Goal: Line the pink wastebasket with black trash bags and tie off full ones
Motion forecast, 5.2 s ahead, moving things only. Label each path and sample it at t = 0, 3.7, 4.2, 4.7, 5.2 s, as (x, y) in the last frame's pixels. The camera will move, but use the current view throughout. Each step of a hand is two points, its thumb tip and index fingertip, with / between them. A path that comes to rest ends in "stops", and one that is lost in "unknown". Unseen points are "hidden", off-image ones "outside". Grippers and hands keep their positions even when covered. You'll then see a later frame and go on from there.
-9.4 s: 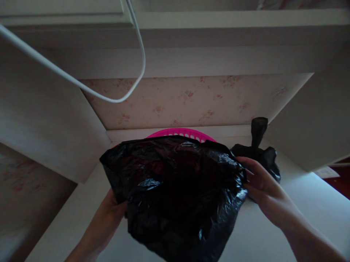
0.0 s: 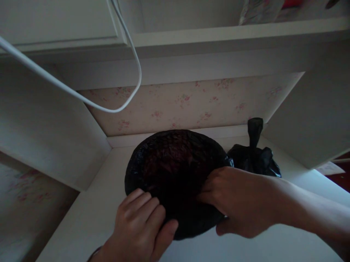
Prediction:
empty black trash bag: (176, 182) hidden hidden (181, 184) (183, 186)

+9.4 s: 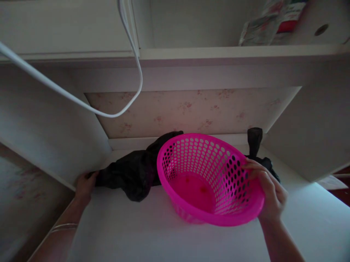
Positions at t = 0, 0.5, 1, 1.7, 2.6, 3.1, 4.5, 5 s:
empty black trash bag: (137, 172) (132, 169) (126, 176) (133, 203) (120, 189) (108, 191) stops
pink perforated wastebasket: (208, 180) (200, 175) stops
filled black trash bag: (262, 162) (262, 162) (262, 162) (262, 162) (262, 162) (262, 162) (276, 164) (246, 151)
left hand: (99, 164)/(96, 163) (146, 189)/(146, 175) (113, 201)/(113, 205) (127, 191)/(131, 182) (151, 197)/(151, 188) (139, 198)/(146, 191) (146, 195)/(147, 185) (147, 195)/(148, 185)
right hand: (258, 173)/(247, 180) (261, 198)/(260, 195) (195, 229)/(190, 238) (170, 243)/(164, 221) (174, 245)/(167, 243) (284, 214)/(272, 213) (293, 150)/(294, 153) unknown

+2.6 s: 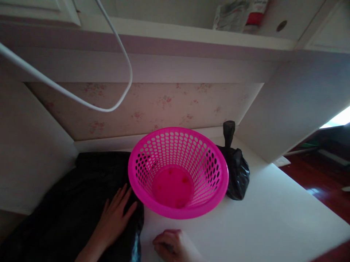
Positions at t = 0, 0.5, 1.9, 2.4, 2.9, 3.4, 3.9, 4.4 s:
empty black trash bag: (82, 205) (63, 212) stops
filled black trash bag: (236, 171) (236, 171) (247, 152) (224, 144) (190, 132) (172, 166) (176, 176) (173, 173)
left hand: (132, 202)/(131, 191) (117, 205)/(127, 195) (126, 200)/(127, 189) (127, 199)/(129, 189) (127, 200)/(129, 190) (106, 188)/(110, 184) (171, 171)/(169, 168) (152, 167)/(153, 172)
right hand: (157, 248)/(149, 248) (253, 199)/(243, 199) (259, 139)/(259, 141) unknown

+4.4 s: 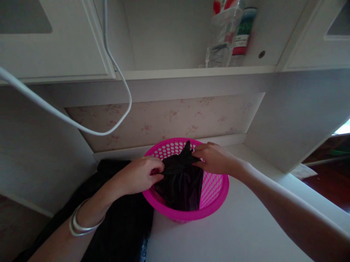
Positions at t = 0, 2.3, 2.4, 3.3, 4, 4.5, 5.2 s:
pink perforated wastebasket: (205, 188) (205, 188) (205, 188) (205, 188) (205, 188) (205, 188) (181, 182)
filled black trash bag: (180, 182) (182, 181) (188, 189) (187, 186) (183, 178) stops
left hand: (162, 175)/(163, 179) (142, 214)/(162, 208) (135, 227)/(155, 221) (136, 184)/(133, 175) (149, 158)/(149, 161) unknown
right hand: (193, 163)/(195, 163) (228, 174)/(221, 175) (238, 193)/(235, 195) (235, 173)/(233, 158) (201, 142)/(199, 145) unknown

